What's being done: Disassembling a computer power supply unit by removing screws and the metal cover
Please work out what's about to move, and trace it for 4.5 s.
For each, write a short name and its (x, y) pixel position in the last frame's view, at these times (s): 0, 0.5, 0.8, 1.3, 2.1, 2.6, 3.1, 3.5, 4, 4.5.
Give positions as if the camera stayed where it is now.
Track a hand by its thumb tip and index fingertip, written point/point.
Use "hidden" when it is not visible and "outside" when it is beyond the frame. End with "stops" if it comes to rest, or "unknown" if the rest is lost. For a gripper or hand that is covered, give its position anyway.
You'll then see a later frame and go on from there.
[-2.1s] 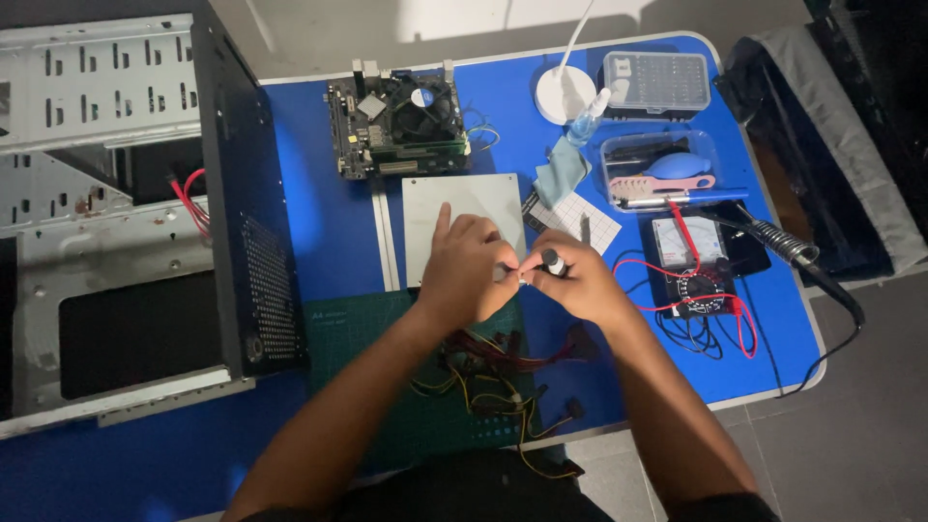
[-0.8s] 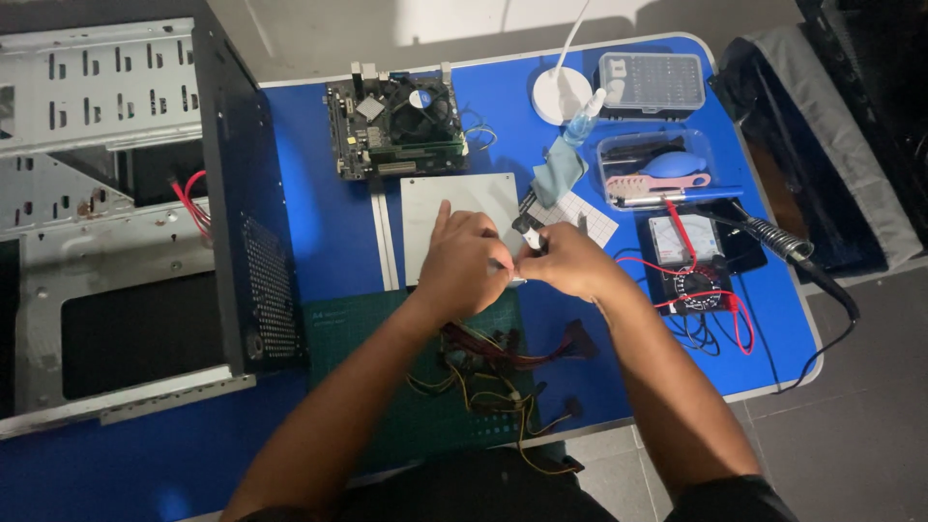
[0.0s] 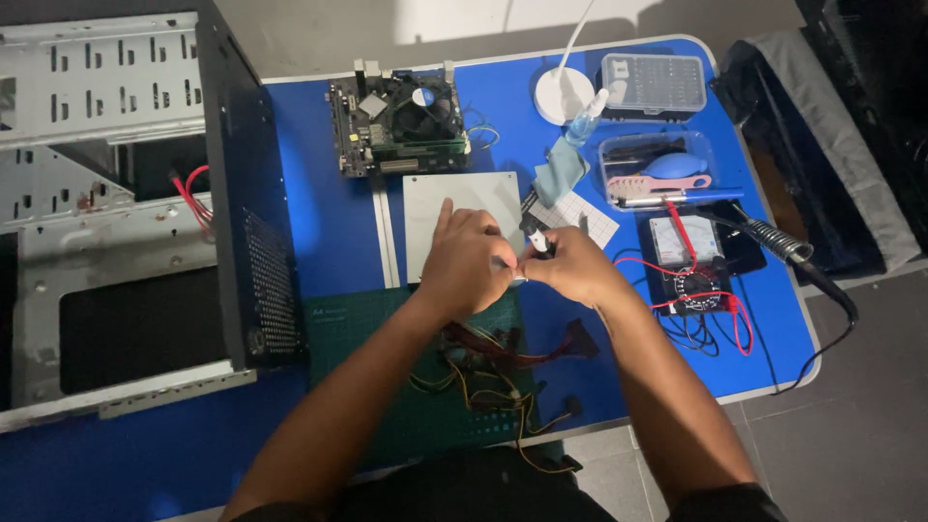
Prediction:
black and white screwdriver: (538, 242) (538, 244) (535, 240) (535, 250) (549, 247) (582, 238) (615, 238) (623, 229) (647, 242) (651, 244)
left hand: (514, 272)/(511, 269) (512, 271)/(510, 269) (511, 271)/(509, 266) (510, 269)/(510, 265) (516, 276)/(514, 270) (514, 274)/(513, 277) (517, 277)/(513, 270) (592, 294)/(589, 301) (585, 293)/(586, 290) (584, 282)/(590, 274)
right hand: (517, 268)/(523, 269) (515, 265)/(524, 269) (518, 265)/(527, 273) (523, 271)/(522, 274) (522, 271)/(529, 265) (565, 248)/(580, 203) (607, 231)/(608, 219) (615, 222)/(622, 208) (643, 236)/(651, 219) (642, 239)/(653, 221)

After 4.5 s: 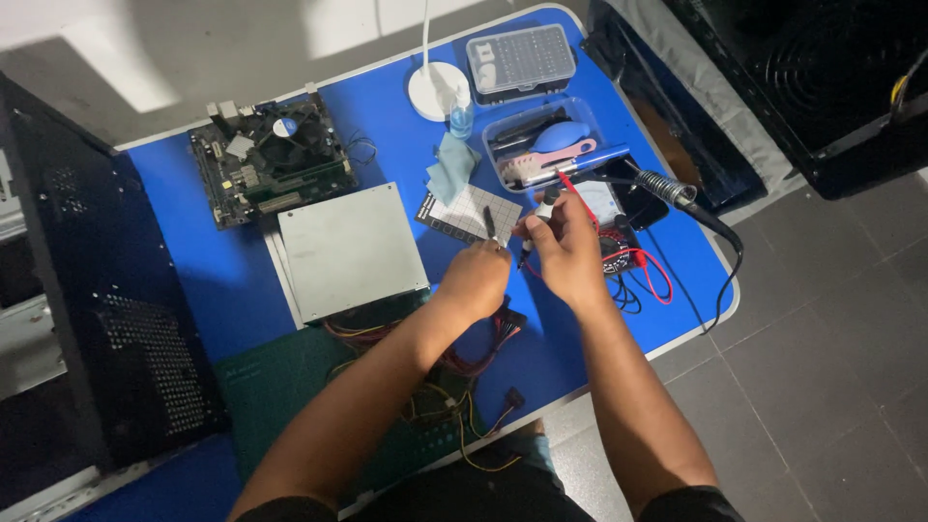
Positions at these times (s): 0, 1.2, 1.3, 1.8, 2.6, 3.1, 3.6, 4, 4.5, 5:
black and white screwdriver: (538, 223) (495, 195) (471, 192) (447, 151) (424, 146) (428, 146) (433, 142) (421, 142) (390, 132) (371, 142)
left hand: (494, 274)/(500, 264) (371, 191)/(373, 191) (374, 182)/(381, 185) (382, 180)/(390, 182) (379, 179)/(391, 163) (391, 182)/(400, 165) (390, 192)/(402, 165) (393, 190)/(398, 171) (393, 188)/(395, 184) (386, 186)/(392, 188)
right hand: (529, 220)/(534, 200) (489, 190)/(492, 170) (464, 183)/(467, 162) (444, 145)/(449, 123) (428, 136)/(436, 116) (427, 138)/(434, 118) (435, 136)/(442, 116) (418, 138)/(425, 116) (384, 141)/(403, 76) (368, 154)/(353, 101)

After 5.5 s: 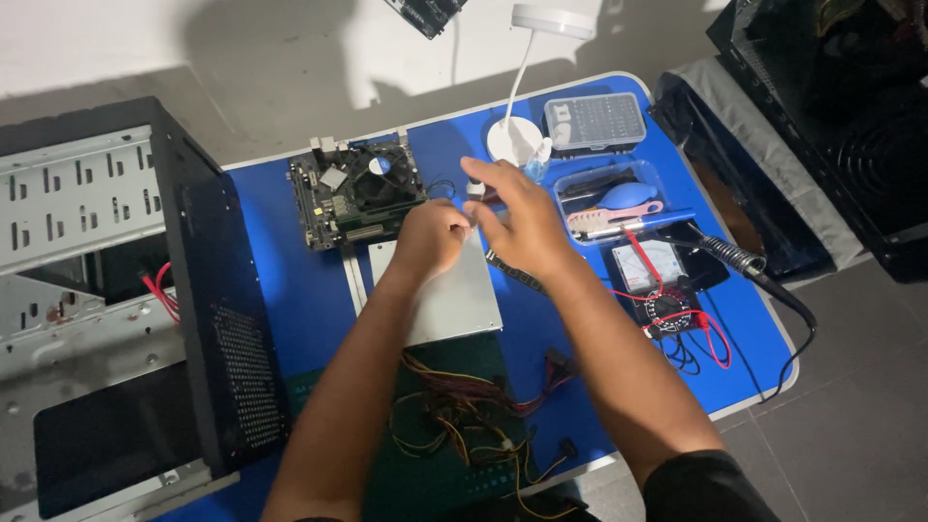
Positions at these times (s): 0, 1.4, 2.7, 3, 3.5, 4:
right hand: (474, 202)/(466, 165) (472, 199)/(469, 153) (467, 205)/(488, 154) (470, 204)/(490, 152) (469, 206)/(483, 154) (475, 210)/(481, 149)

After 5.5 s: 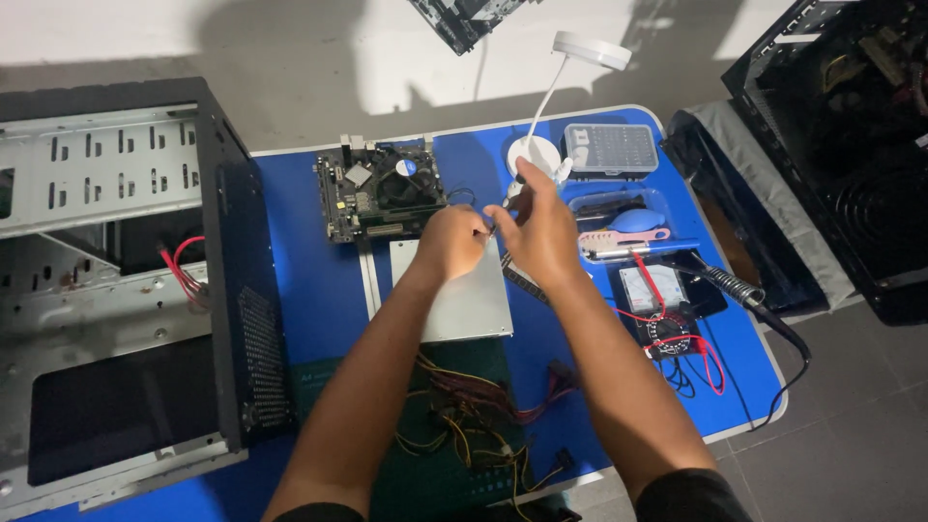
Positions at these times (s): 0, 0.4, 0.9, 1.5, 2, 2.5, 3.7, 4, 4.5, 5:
black and white screwdriver: (512, 197) (503, 199) (498, 201) (497, 199) (495, 198) (497, 200) (504, 199) (513, 200) (519, 262) (519, 277)
left hand: (484, 234)/(487, 234) (484, 233)/(489, 232) (482, 236)/(486, 235) (483, 233)/(488, 235) (482, 233)/(486, 235) (485, 230)/(483, 237) (497, 237)/(487, 235) (504, 244)/(490, 241) (508, 305)/(484, 242) (511, 319)/(476, 250)
right hand: (494, 212)/(527, 162) (501, 215)/(514, 164) (500, 216)/(509, 160) (498, 216)/(512, 162) (497, 218)/(511, 158) (493, 212)/(514, 160) (499, 213)/(529, 155) (507, 221)/(535, 158) (519, 259)/(517, 222) (516, 295)/(512, 262)

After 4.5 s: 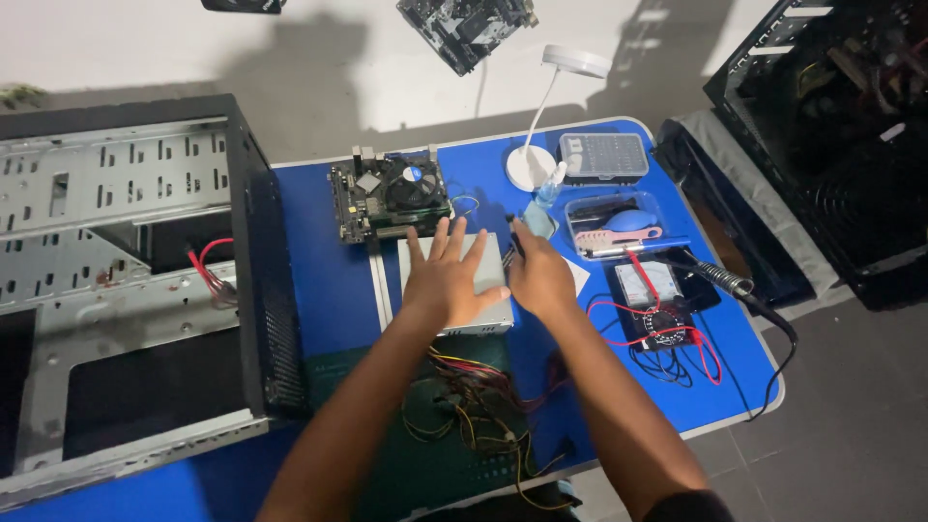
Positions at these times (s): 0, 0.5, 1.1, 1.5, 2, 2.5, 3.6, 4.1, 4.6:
silver power supply unit with cables: (454, 283) (454, 283) (454, 283) (443, 283) (450, 285) (438, 287) (402, 286) (394, 295) (389, 296)
black and white screwdriver: (515, 246) (516, 264) (513, 264) hidden hidden hidden (490, 311) stops
left hand: (506, 292)/(483, 236) (510, 304)/(477, 243) (500, 299)/(467, 244) (447, 288)/(395, 240) (440, 302)/(395, 262) (420, 284)/(370, 253) (357, 270)/(329, 282) (366, 282)/(340, 280) (348, 283)/(334, 285)
right hand: (517, 255)/(515, 220) (517, 291)/(512, 260) (514, 285)/(517, 262) (474, 266)/(486, 250) (449, 279)/(478, 246) (452, 277)/(469, 236) (427, 333)/(447, 245) (411, 356)/(426, 260) (442, 272)/(436, 254)

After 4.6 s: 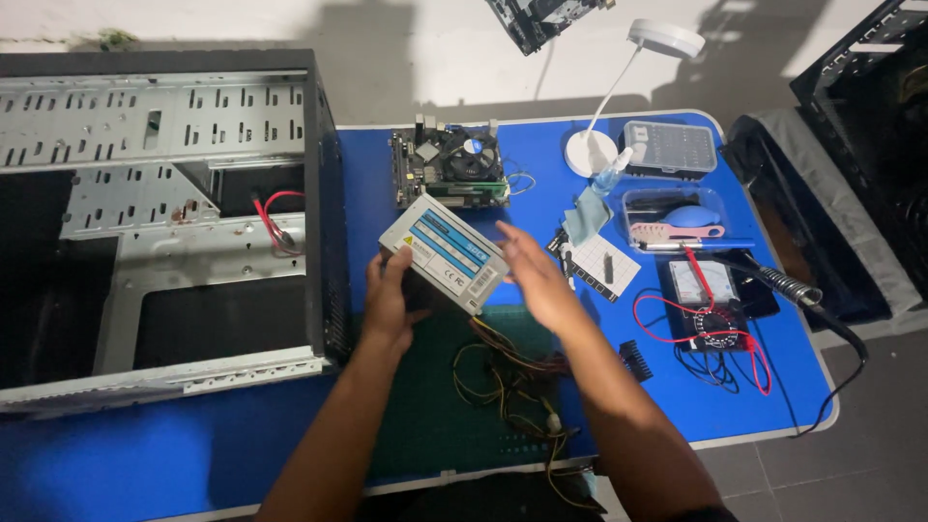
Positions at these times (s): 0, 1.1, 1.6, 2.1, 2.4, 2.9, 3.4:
silver power supply unit with cables: (444, 261) (441, 274) (458, 279) (476, 285) (484, 288) (486, 289) (469, 270)
left hand: (408, 242)/(390, 246) (382, 274)/(401, 249) (394, 252)/(411, 257) (440, 279)/(425, 269) (450, 273)/(430, 267) (446, 288)/(421, 238) (421, 276)/(400, 221)
right hand: (503, 241)/(495, 225) (506, 244)/(487, 280) (514, 245)/(502, 266) (536, 258)/(539, 250) (525, 251)/(526, 243) (546, 246)/(543, 239) (537, 265)/(529, 246)

